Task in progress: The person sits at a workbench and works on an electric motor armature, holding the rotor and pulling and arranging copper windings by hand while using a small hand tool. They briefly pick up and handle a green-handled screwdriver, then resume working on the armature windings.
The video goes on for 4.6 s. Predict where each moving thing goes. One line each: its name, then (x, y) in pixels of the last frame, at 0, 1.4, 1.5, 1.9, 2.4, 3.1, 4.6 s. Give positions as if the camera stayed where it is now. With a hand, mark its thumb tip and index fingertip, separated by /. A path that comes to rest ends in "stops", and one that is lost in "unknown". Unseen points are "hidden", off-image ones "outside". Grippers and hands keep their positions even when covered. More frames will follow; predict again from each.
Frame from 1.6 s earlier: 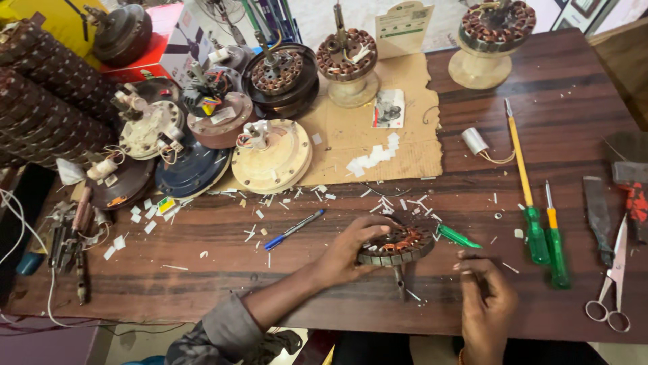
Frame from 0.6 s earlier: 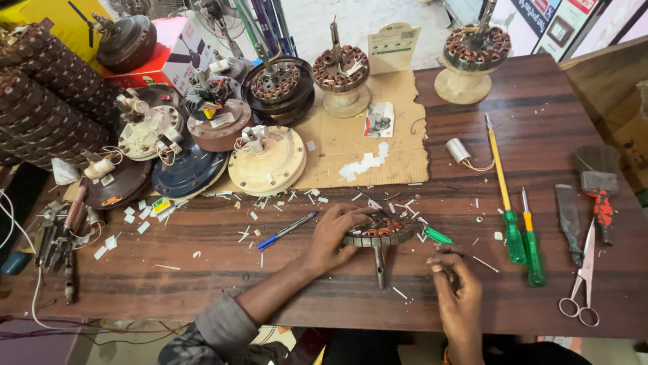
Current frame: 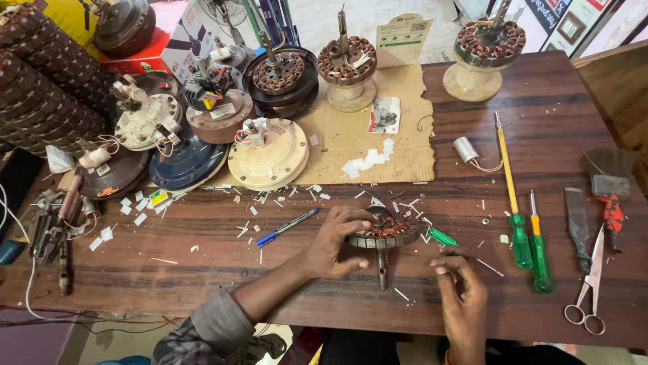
small dark metal hand tool: (455, 277) (457, 281) (457, 281) (458, 282) (462, 290) (408, 286) (395, 288)
left hand: (369, 265)/(368, 223) (357, 260)/(358, 224) (358, 260)/(358, 223) (359, 257)/(358, 223) (364, 275)/(363, 224) (385, 261)/(370, 221) (366, 255)/(372, 230)
right hand: (439, 268)/(436, 266) (439, 271)/(436, 269) (440, 271)/(437, 269) (441, 271)/(437, 269) (445, 277)/(444, 277) (395, 277)/(398, 273) (382, 280)/(384, 269)

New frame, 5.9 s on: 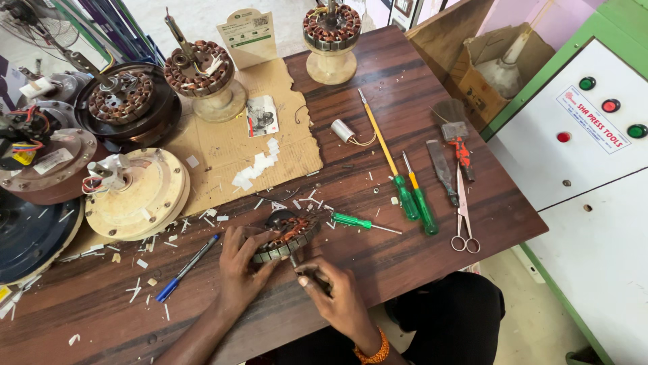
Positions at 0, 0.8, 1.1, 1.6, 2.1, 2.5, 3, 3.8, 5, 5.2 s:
small dark metal hand tool: (318, 281) (323, 277) (327, 273) (333, 268) (332, 270) (328, 274) (329, 271) (374, 263) (331, 217) (333, 215)
left hand: (279, 257)/(273, 231) (277, 256)/(270, 231) (279, 253)/(273, 229) (286, 248)/(280, 226) (284, 250)/(280, 227) (286, 250)/(280, 227) (290, 251)/(289, 230) (296, 257)/(287, 231) stops
right hand: (302, 280)/(301, 270) (306, 272)/(303, 267) (311, 268)/(309, 267) (317, 265)/(314, 262) (315, 269)/(313, 264) (309, 271)/(309, 268) (311, 271)/(312, 265) (355, 266)/(352, 262) (308, 228)/(308, 227) (309, 226)/(310, 226)

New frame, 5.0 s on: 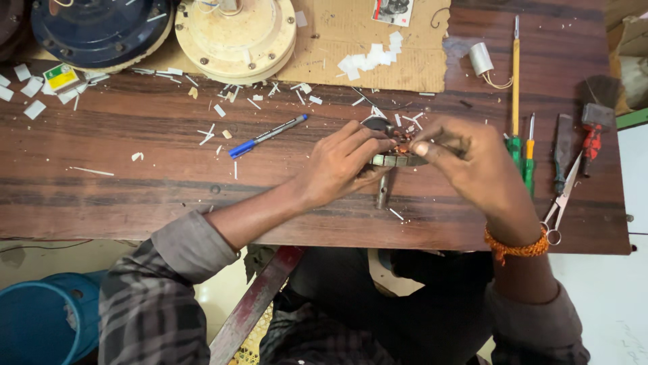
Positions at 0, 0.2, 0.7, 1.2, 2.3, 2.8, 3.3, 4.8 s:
small dark metal hand tool: (449, 147) (448, 145) (434, 134) (431, 133) (432, 156) (397, 199) (389, 201) (416, 197)
left hand: (385, 168)/(390, 141) (384, 169)/(388, 142) (379, 171)/(384, 145) (382, 172)/(385, 144) (383, 140)/(397, 137) (383, 144)/(391, 138) (394, 168)/(413, 135) (372, 171)/(398, 134)
right hand: (416, 147)/(413, 146) (416, 146)/(413, 146) (404, 136)/(402, 136) (406, 134)/(407, 133) (405, 149)/(412, 144) (388, 188)/(386, 183) (378, 192)/(378, 186) (403, 181)/(396, 182)

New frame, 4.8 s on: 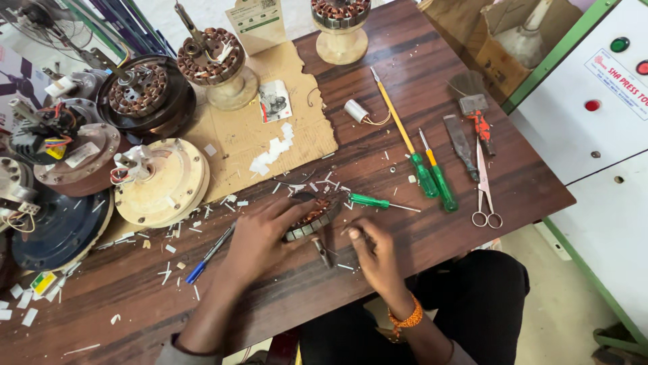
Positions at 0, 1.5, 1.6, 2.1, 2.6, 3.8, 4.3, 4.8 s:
motor armature with copper windings and steel shaft: (307, 219) (316, 214) (316, 214) (316, 215) (316, 217) (323, 212) (317, 212) (314, 217)
small dark metal hand tool: (368, 239) (378, 241) (378, 240) (354, 223) (348, 208) (329, 172) (334, 235) (356, 249)
left hand: (309, 239)/(313, 201) (311, 228)/(303, 209) (313, 229)/(303, 209) (312, 228)/(309, 209) (318, 230)/(305, 213) (323, 202)/(325, 191) (309, 213)/(316, 204) (323, 238)/(314, 205)
right hand: (349, 232)/(346, 234) (356, 244)/(355, 238) (356, 242)/(354, 234) (333, 224)/(330, 217) (330, 211)/(326, 204) (312, 178)/(319, 171) (319, 233)/(323, 228) (348, 241)/(344, 237)

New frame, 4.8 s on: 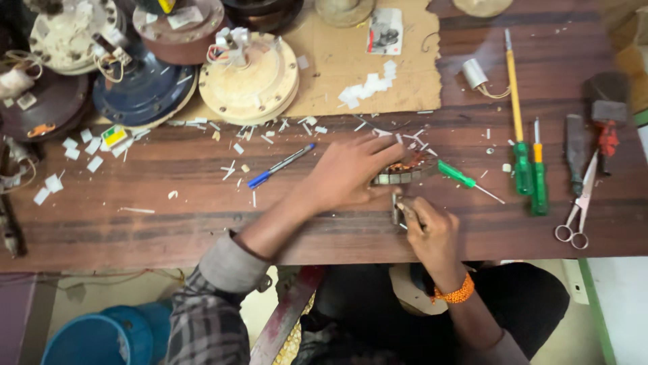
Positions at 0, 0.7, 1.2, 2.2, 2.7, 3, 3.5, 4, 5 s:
small dark metal hand tool: (415, 216) (447, 200) (441, 184) (424, 149) (436, 191) (442, 212) (453, 192) (455, 183) (419, 139)
left hand: (396, 193)/(400, 157) (394, 185)/(400, 159) (389, 188)/(397, 161) (399, 160)/(403, 152) (391, 172)/(400, 153) (405, 193)/(412, 153) (382, 178)/(405, 162) (393, 188)/(395, 165) (404, 162)/(399, 143)
right hand: (409, 206)/(407, 201) (428, 192)/(433, 183) (423, 177)/(429, 168) (403, 154)/(414, 146) (407, 213)/(394, 202) (427, 206)/(429, 199) (430, 187)/(433, 180) (427, 179)/(429, 173) (400, 137)/(409, 129)

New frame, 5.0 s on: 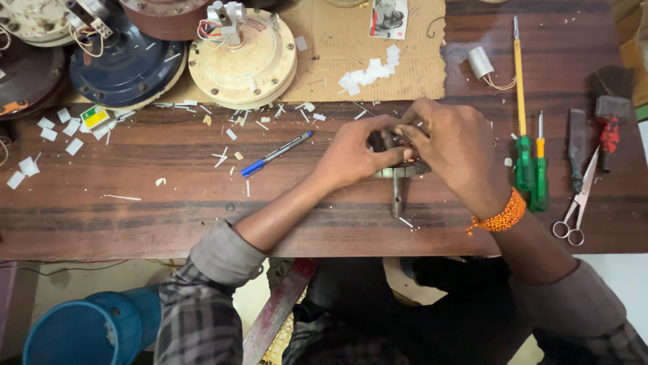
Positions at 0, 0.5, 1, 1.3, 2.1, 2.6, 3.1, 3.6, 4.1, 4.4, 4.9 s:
motor armature with copper windings and steel shaft: (396, 160) (399, 157) (403, 160) (402, 159) (394, 167) (362, 165) (362, 165) (368, 161) (379, 162) (380, 162) (383, 158)
small dark metal hand tool: (420, 130) (419, 193) (451, 199) (448, 189) hidden hidden hidden hidden (410, 132) (404, 127) (410, 127)
left hand: (404, 153)/(398, 132) (390, 156)/(402, 146) (401, 184)/(417, 145) (394, 181)/(406, 149) (360, 180)/(382, 157) (354, 176)/(362, 153) (351, 170)/(360, 149) (352, 172)/(363, 152) (367, 177)/(376, 154) (371, 180)/(376, 156) (386, 173)/(376, 149)
right hand: (400, 127)/(410, 118) (398, 191)/(410, 186) (430, 191)/(433, 185) (428, 182)/(432, 171) (410, 196)/(410, 178) (383, 164)/(391, 157) (375, 147)/(379, 138) (383, 144)/(388, 138) (389, 133)/(394, 125) (385, 126)/(395, 121) (394, 123)/(400, 117)

